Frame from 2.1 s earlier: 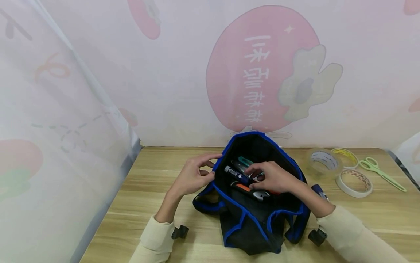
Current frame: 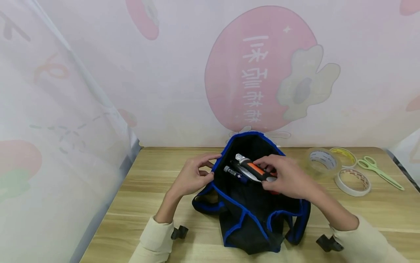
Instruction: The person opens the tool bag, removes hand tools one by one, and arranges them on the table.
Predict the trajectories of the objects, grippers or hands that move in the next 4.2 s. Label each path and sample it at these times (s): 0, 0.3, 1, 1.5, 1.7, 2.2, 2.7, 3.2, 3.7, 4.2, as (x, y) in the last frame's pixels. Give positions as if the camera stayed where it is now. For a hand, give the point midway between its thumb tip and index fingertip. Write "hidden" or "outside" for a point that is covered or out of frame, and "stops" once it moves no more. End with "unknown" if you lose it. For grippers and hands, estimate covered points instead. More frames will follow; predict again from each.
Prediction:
black and orange utility knife: (257, 171) (273, 163) (303, 164) (321, 173) (327, 177) (334, 187) (341, 195) (346, 202) (345, 207) (343, 209)
right hand: (250, 173) (264, 166) (292, 166) (309, 173) (314, 177) (323, 185) (329, 190) (333, 198) (331, 201) (329, 204)

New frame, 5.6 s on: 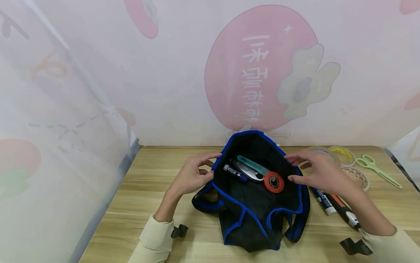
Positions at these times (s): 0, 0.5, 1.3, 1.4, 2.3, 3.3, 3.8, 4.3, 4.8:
red tape roll: (274, 182) (274, 182) (274, 182) (274, 182) (261, 185) (260, 184) (260, 182) (262, 179) (267, 175)
right hand: (278, 168) (264, 170) (250, 178) (248, 178) (242, 178) (246, 185) (245, 182) (247, 179) (252, 176)

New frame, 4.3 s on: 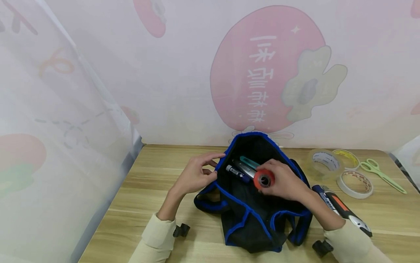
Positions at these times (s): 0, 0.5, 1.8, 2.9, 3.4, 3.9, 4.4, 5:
red tape roll: (264, 180) (271, 177) (320, 172) (369, 180) (382, 183) (387, 185) stops
right hand: (250, 179) (255, 176) (303, 169) (354, 176) (368, 179) (371, 180) (368, 180) (338, 167)

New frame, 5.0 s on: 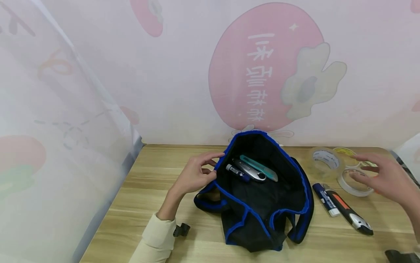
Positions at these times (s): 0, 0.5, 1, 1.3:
right hand: (339, 165) (309, 158) (276, 154) unknown

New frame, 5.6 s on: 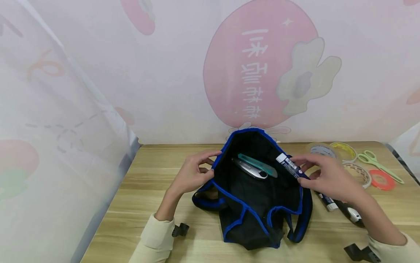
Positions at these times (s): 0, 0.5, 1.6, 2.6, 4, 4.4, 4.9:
blue and white glue stick: (292, 168) (322, 173) (350, 187) (349, 195) hidden (354, 199) (354, 199)
right hand: (285, 169) (314, 174) (339, 187) (340, 193) (284, 158) (269, 159) (257, 159)

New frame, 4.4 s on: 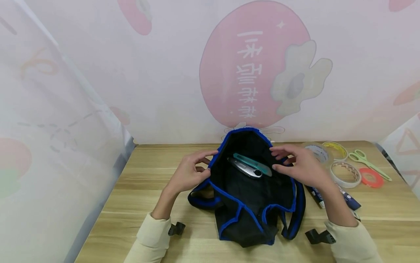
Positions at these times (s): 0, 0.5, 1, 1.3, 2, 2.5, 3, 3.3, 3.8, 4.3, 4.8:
silver utility knife: (245, 168) (245, 168) (245, 168) (245, 168) (243, 167) (241, 173) (243, 172) (248, 168) (263, 160) (293, 159) (320, 170)
right hand: (264, 158) (252, 158) (242, 159) (239, 160) (233, 166) (232, 174) (235, 173) (241, 170) (257, 163) (286, 161) (312, 173)

